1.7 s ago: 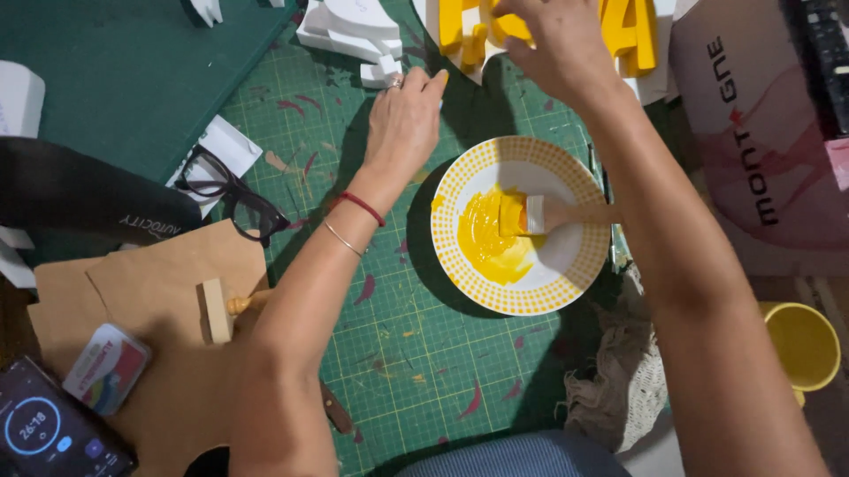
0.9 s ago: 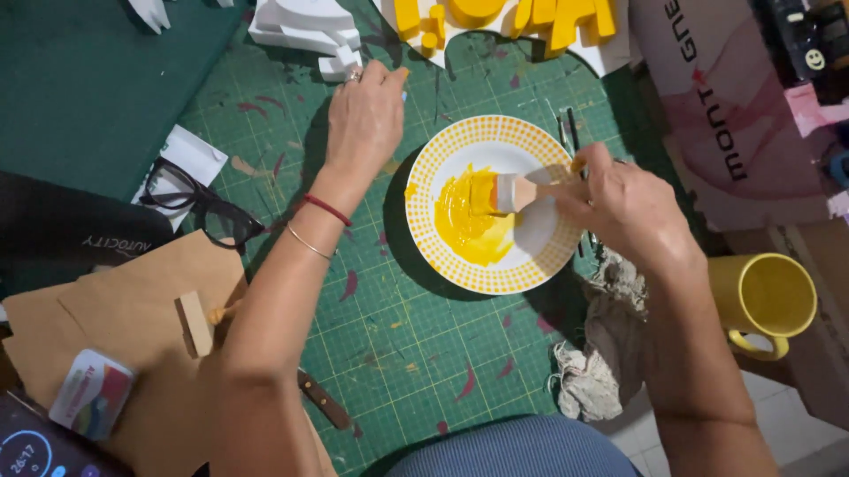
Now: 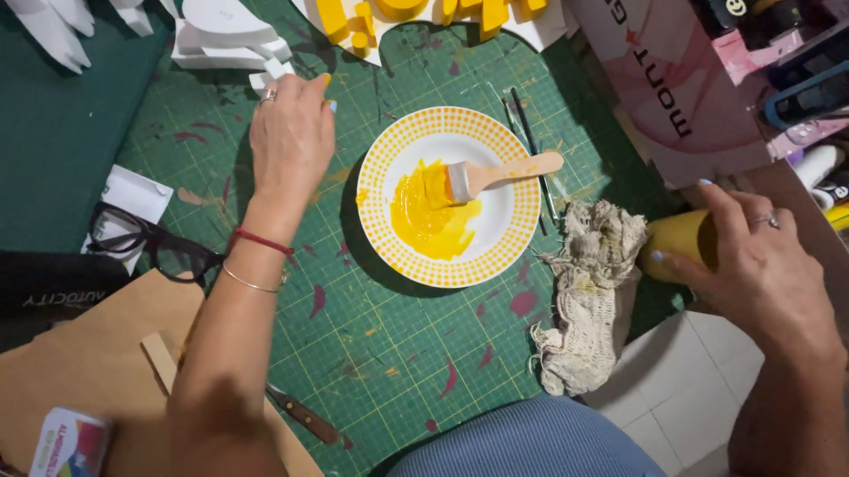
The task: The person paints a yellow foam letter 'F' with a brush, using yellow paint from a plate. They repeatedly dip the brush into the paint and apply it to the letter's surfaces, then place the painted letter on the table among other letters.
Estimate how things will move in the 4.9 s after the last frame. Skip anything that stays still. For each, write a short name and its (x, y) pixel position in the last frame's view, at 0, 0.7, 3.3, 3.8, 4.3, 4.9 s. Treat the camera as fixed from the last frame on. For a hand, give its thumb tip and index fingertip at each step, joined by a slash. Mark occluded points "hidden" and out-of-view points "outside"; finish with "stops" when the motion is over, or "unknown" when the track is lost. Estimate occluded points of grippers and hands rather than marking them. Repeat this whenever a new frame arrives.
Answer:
yellow foam letter F: (332, 16) (332, 16) outside (319, 2) (310, 20) (356, 174)
yellow mug: (690, 246) (579, 82) (596, 52) stops
left hand: (325, 104)/(321, 74) (326, 104)/(320, 80) (328, 86)/(342, 68) (333, 78)/(343, 65) (306, 120)/(319, 100) (370, 246)/(371, 216)
right hand: (662, 255)/(706, 186) (563, 92)/(587, 22) outside unknown

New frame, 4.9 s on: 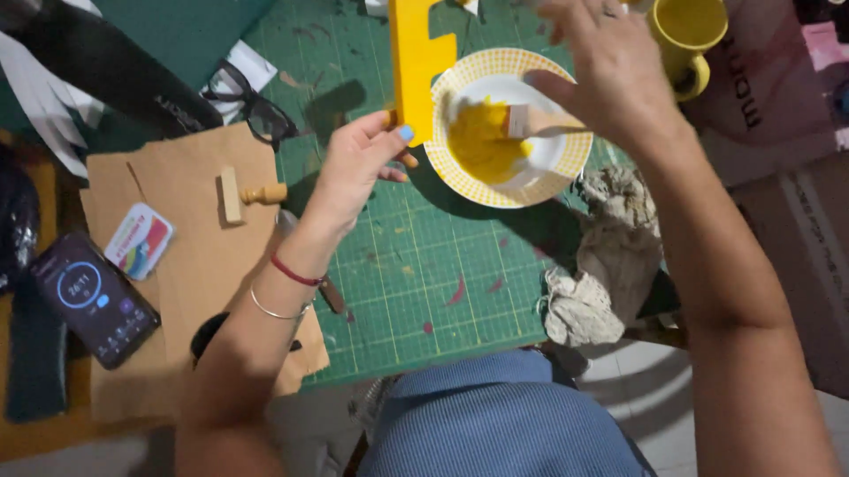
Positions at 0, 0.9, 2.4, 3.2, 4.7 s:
yellow foam letter F: (417, 60) (375, 80) (363, 77) (345, 67) (457, 151)
wooden-handled paintbrush: (536, 122) (536, 122) (536, 122) (550, 113) (613, 84)
left hand: (410, 134)/(418, 115) (385, 167)/(391, 146) (375, 161)/(378, 149) (355, 154)/(361, 132) (387, 183)/(407, 171)
right hand: (534, 78)/(543, 19) (569, 92)/(577, 57) (574, 98)/(585, 52) (600, 78)/(594, 92) (697, 58)/(677, 69)

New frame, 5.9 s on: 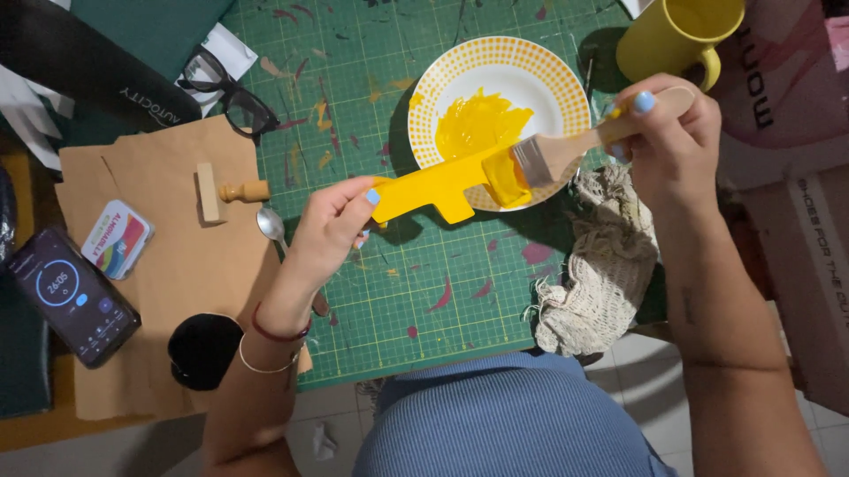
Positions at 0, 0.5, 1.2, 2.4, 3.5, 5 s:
yellow foam letter F: (444, 184) (445, 183) (442, 176) (463, 165) (442, 180) (438, 151)
wooden-handled paintbrush: (573, 146) (572, 153) (602, 132) (602, 99) (515, 152) (536, 117)
left hand: (373, 192)/(401, 191) (371, 191)/(399, 192) (372, 196)/(397, 186) (401, 207)/(418, 196) (413, 215)/(424, 192) (385, 198)/(404, 181)
right hand: (637, 96)/(618, 111) (638, 102)/(617, 116) (688, 80)/(665, 93) (678, 74)/(661, 77) (575, 130)/(558, 124) (604, 93)/(584, 99)

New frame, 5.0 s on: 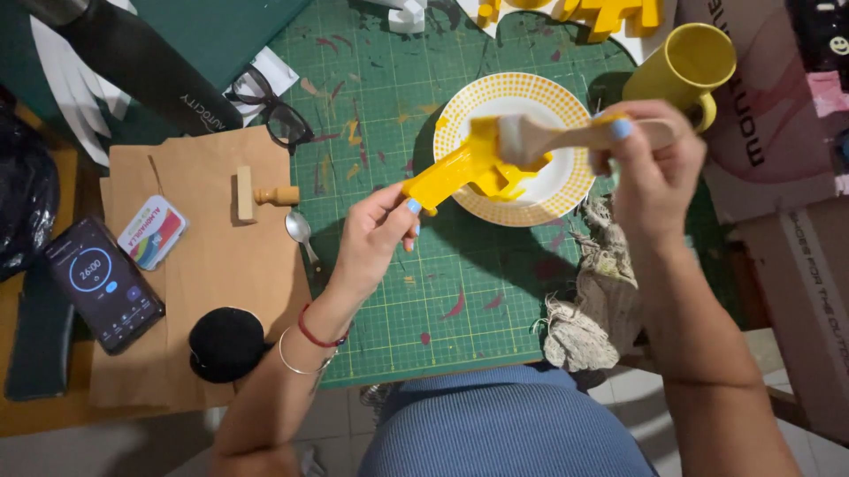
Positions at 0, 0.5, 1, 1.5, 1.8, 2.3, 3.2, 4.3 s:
yellow foam letter F: (464, 166) (463, 163) (464, 159) (457, 152) (456, 143) (472, 157) (436, 131) (434, 123)
wooden-handled paintbrush: (557, 138) (582, 141) (560, 168) (591, 151) (573, 172) (592, 114) (550, 136) (465, 257)
left hand: (414, 205)/(430, 192) (405, 197)/(423, 183) (403, 195)/(420, 181) (393, 199)/(404, 170) (412, 207)/(404, 172) (417, 216)/(414, 182) (397, 200)/(388, 166) (406, 195)/(393, 164)
right hand: (617, 120)/(599, 125) (657, 114)/(635, 118) (624, 133)/(602, 140) (661, 119)/(641, 124) (653, 139)/(627, 142) (663, 74)/(643, 83) (577, 175)/(577, 160) (488, 291)/(476, 283)

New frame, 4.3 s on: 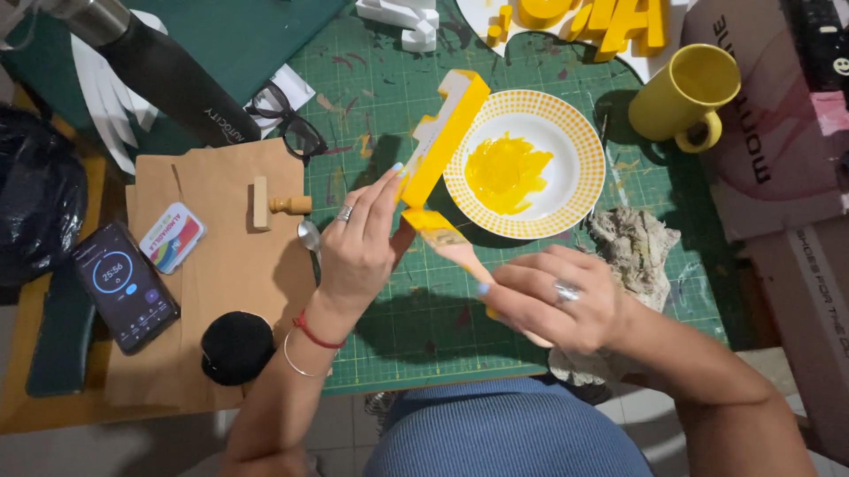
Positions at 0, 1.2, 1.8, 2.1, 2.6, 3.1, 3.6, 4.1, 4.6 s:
yellow foam letter F: (442, 136) (443, 134) (458, 161) (460, 178) (458, 196) (453, 199) (433, 177) (442, 185) (444, 184)
wooden-handled paintbrush: (468, 264) (473, 267) (651, 117) (657, 138) (605, 154) (604, 155) (631, 146) (584, 167) (582, 174)
left hand: (414, 204)/(401, 175) (414, 205)/(401, 178) (378, 199)/(386, 169) (374, 190)/(389, 169) (371, 193)/(389, 174) (373, 193)/(390, 174) (358, 182)/(375, 168) (361, 188)/(383, 171) (361, 188)/(383, 170)
right hand: (490, 297)/(478, 290) (505, 303)/(486, 293) (731, 95)/(714, 101) (742, 97)/(721, 105) (666, 103)/(638, 114) (656, 110)/(636, 123) (719, 122)/(682, 133) (643, 141)/(626, 137) (643, 150)/(622, 151)

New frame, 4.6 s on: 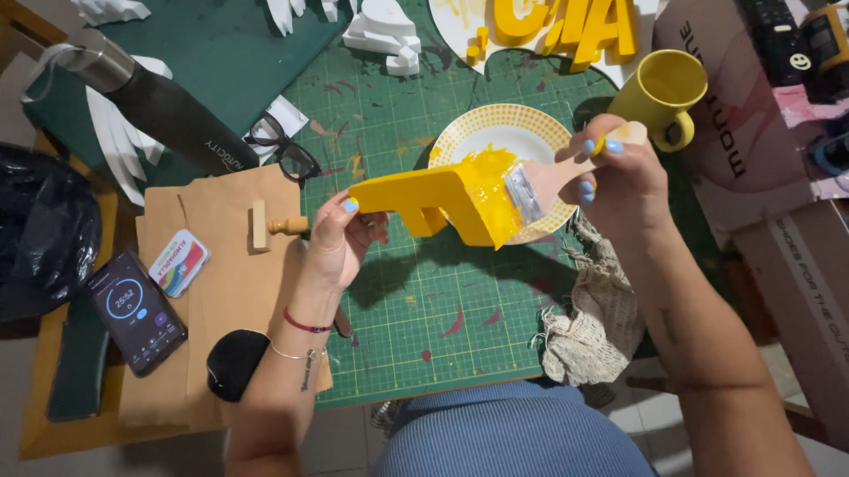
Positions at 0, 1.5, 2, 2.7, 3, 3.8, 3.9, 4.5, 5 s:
yellow foam letter F: (431, 196) (432, 165) (417, 145) (403, 132) (421, 136) (429, 137) (429, 138) (422, 134) (401, 122)
wooden-handled paintbrush: (557, 178) (575, 131) (580, 124) (578, 120) (573, 116) (570, 101) (574, 98) (570, 102) (559, 141)
left hand: (353, 204)/(373, 187) (362, 196)/(379, 179) (359, 193)/(379, 176) (367, 199)/(393, 182) (378, 205)/(405, 189) (382, 213)/(412, 198) (386, 209)/(414, 193) (378, 205)/(404, 186) (361, 196)/(370, 174)
right hand: (610, 152)/(592, 154) (641, 121)/(618, 129) (629, 124)/(618, 122) (624, 139)/(619, 120) (618, 142)/(607, 121) (613, 131)/(612, 96) (617, 125)/(611, 98) (612, 126)/(606, 99) (602, 144)/(584, 130)

